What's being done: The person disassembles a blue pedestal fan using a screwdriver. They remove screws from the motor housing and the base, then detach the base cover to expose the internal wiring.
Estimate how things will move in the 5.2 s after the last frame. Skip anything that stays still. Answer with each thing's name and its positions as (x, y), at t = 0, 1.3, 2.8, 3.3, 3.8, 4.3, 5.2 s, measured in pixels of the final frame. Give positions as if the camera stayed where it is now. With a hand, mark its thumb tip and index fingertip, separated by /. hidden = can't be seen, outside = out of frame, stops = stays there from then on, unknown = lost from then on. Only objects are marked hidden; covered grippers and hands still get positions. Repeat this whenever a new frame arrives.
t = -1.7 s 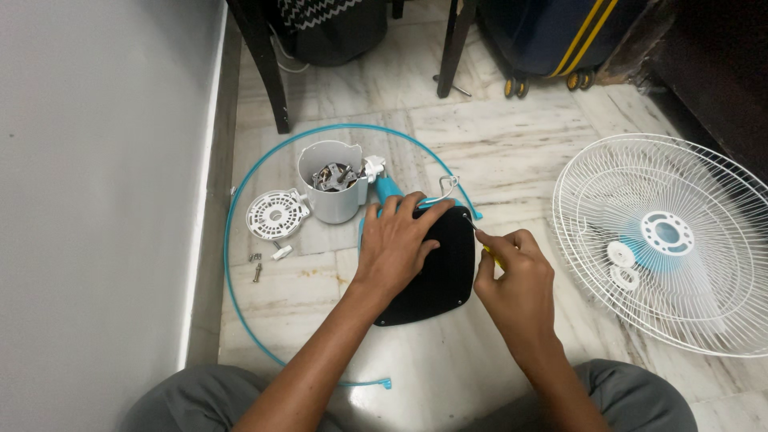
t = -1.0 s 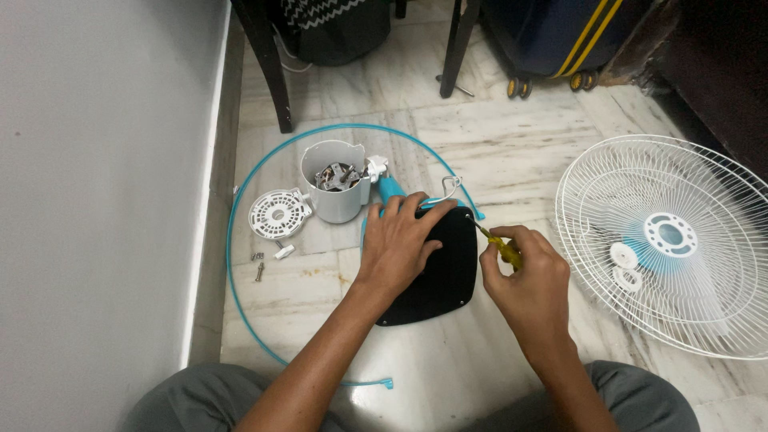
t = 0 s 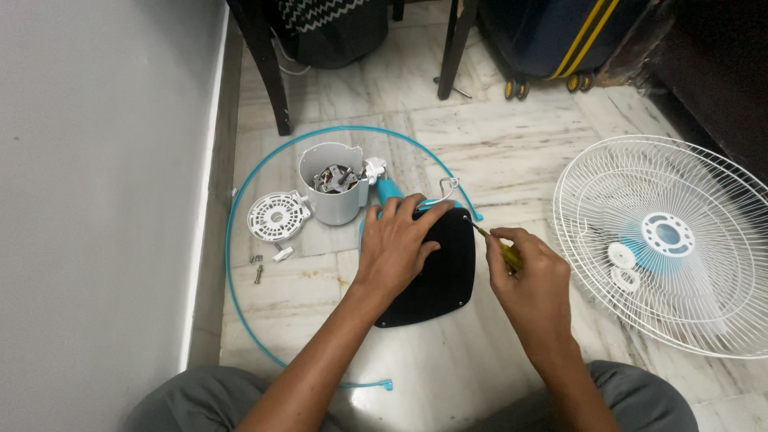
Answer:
right hand: (489, 237)/(493, 228) (484, 248)/(483, 232) (480, 242)/(494, 239) (467, 220)/(473, 211) stops

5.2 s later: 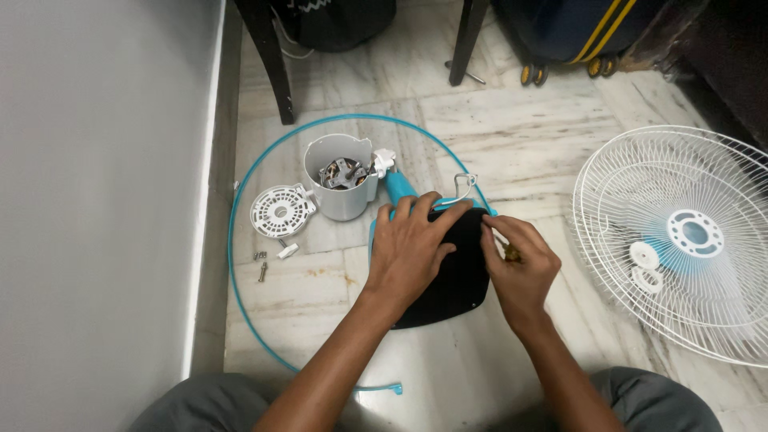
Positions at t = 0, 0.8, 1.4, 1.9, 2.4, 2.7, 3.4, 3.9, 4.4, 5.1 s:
yellow-handled screwdriver: (508, 248) (557, 262) (564, 269) (507, 256) (465, 269) (456, 266) stops
blue fan body with black base cover: (440, 268) (434, 279) (430, 280) (446, 274) (446, 272) (442, 272) stops
left hand: (451, 250)/(467, 201) (428, 239)/(421, 218) (390, 250)/(390, 224) (419, 248)/(422, 203) (431, 242)/(423, 200) stops
right hand: (485, 228)/(489, 214) (538, 262)/(542, 260) (541, 268)/(556, 260) (498, 267)/(506, 253) (466, 277)/(464, 262) (457, 272)/(452, 255) (453, 270)/(448, 254) (451, 272)/(446, 253) (451, 272)/(446, 253) (438, 264)/(437, 240)

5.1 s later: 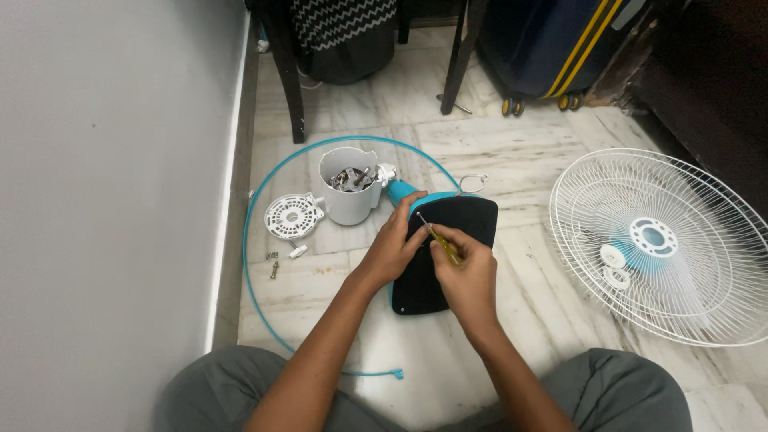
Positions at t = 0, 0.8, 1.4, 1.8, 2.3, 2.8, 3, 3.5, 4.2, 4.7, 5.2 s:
yellow-handled screwdriver: (444, 244) (427, 227) (441, 239) (424, 228) (428, 228) (432, 230) (433, 228) (428, 227) (425, 227) (429, 231) (424, 227)
right hand: (433, 241)/(432, 223) (446, 254)/(423, 221) (433, 231)/(436, 232) (424, 235)/(427, 236) (431, 226)/(440, 237) (429, 232)/(427, 220) (425, 233)/(426, 222) (426, 227)/(436, 232) (429, 224)/(443, 239) (425, 235)/(426, 225) (429, 227)/(433, 229)

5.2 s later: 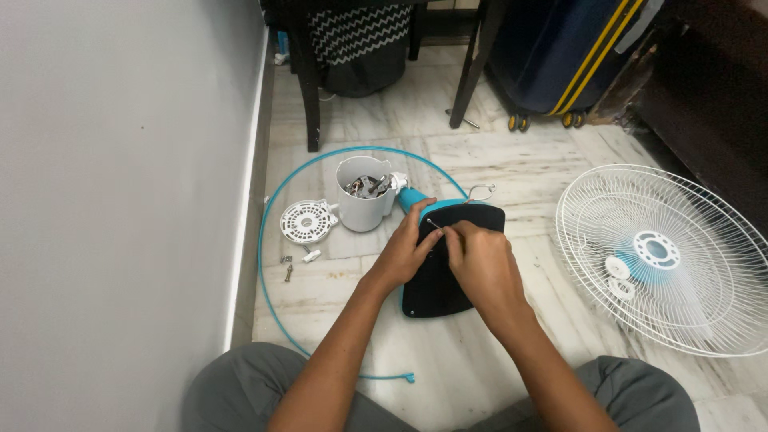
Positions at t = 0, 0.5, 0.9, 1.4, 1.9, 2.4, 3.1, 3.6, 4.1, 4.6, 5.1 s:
yellow-handled screwdriver: (444, 232) (451, 242) (445, 234) (451, 240) (457, 233) (447, 226) (449, 229) (459, 235) (553, 256) (550, 269) (556, 271)
blue fan body with black base cover: (443, 259) (442, 257) (441, 258) (443, 258) (439, 260) (433, 261) (434, 260) (439, 259) (456, 259) stops
small silver screw: (428, 220) (428, 220) (429, 220) (428, 220) (429, 223) (427, 223) (426, 222) (434, 226) (532, 255) hidden hidden
right hand: (449, 232)/(452, 234) (452, 247)/(446, 244) (449, 233)/(448, 235) (458, 251)/(454, 228) (429, 228)/(440, 227) (428, 226)/(432, 218) (428, 224)/(435, 218) (436, 230)/(440, 224) (532, 260)/(538, 253) (535, 275)/(539, 274) (535, 273)/(541, 272)

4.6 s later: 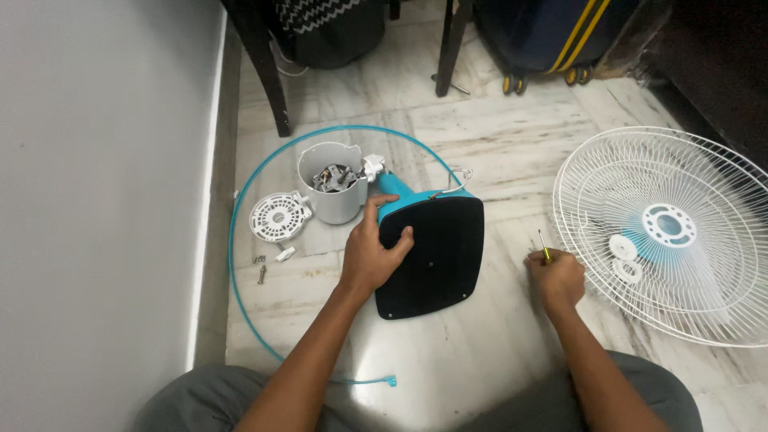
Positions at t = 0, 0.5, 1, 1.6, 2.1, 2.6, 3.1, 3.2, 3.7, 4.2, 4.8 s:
yellow-handled screwdriver: (546, 253) (553, 255) (551, 256) (496, 311) (492, 310) stops
left hand: (410, 231)/(393, 199) (414, 230)/(397, 198) (412, 231)/(393, 199) (427, 254)/(411, 196) (428, 264)/(426, 200) (429, 264)/(426, 199) (428, 266)/(427, 200) (428, 265)/(427, 200) (432, 257)/(428, 199) (429, 243)/(434, 194) (431, 244)/(434, 193)
right hand: (530, 261)/(534, 259) (529, 258)/(537, 257) (532, 260)/(543, 260) (495, 321)/(497, 314) (491, 321)/(493, 317) (489, 319)/(489, 318) (490, 319)/(488, 320) (490, 316)/(487, 321) (487, 315)/(487, 317) (487, 311)/(485, 312) (486, 316)/(488, 306)

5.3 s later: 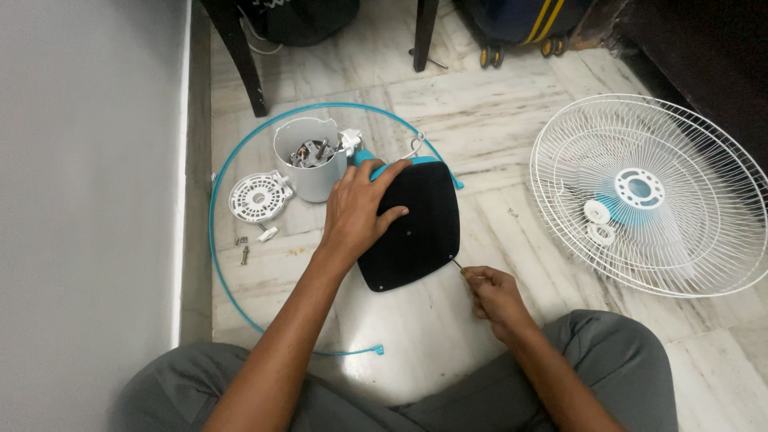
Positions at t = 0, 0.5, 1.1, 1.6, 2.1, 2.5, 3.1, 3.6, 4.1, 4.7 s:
right hand: (467, 274)/(459, 274) (463, 276)/(464, 263) (470, 276)/(465, 272) (462, 288)/(470, 270) (471, 282)/(467, 271) (461, 283)/(473, 266) (472, 284)/(468, 266) (479, 268)/(461, 277) (470, 283)/(464, 267) (474, 273)/(458, 285)

